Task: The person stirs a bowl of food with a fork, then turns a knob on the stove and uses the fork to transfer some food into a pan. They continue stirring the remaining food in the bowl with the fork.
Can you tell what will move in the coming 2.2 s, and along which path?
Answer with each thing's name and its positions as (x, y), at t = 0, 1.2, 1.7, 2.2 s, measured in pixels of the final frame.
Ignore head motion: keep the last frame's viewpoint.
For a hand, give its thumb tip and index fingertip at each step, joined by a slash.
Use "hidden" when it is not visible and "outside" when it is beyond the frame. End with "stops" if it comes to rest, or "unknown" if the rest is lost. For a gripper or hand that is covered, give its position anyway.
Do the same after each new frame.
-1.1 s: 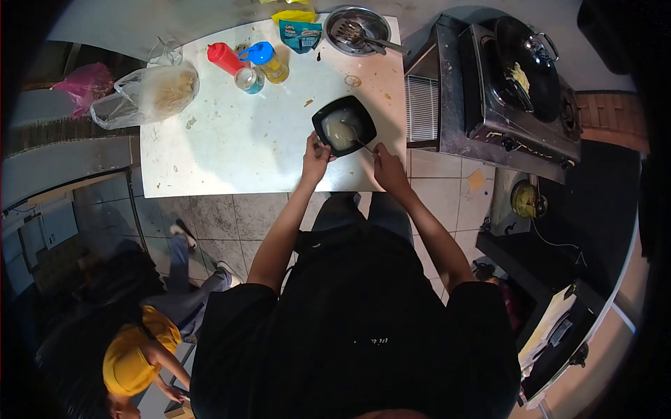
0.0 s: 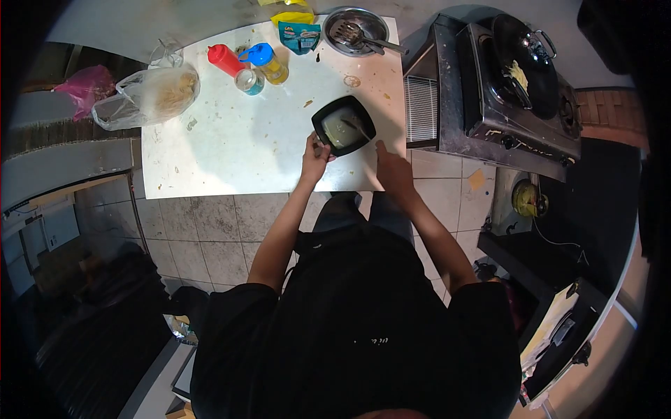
metal fork: (361, 132) (348, 146) (343, 146) (339, 150)
right hand: (382, 162)/(381, 144) (362, 160)/(362, 157) (355, 163)/(356, 158) (350, 177)/(352, 171)

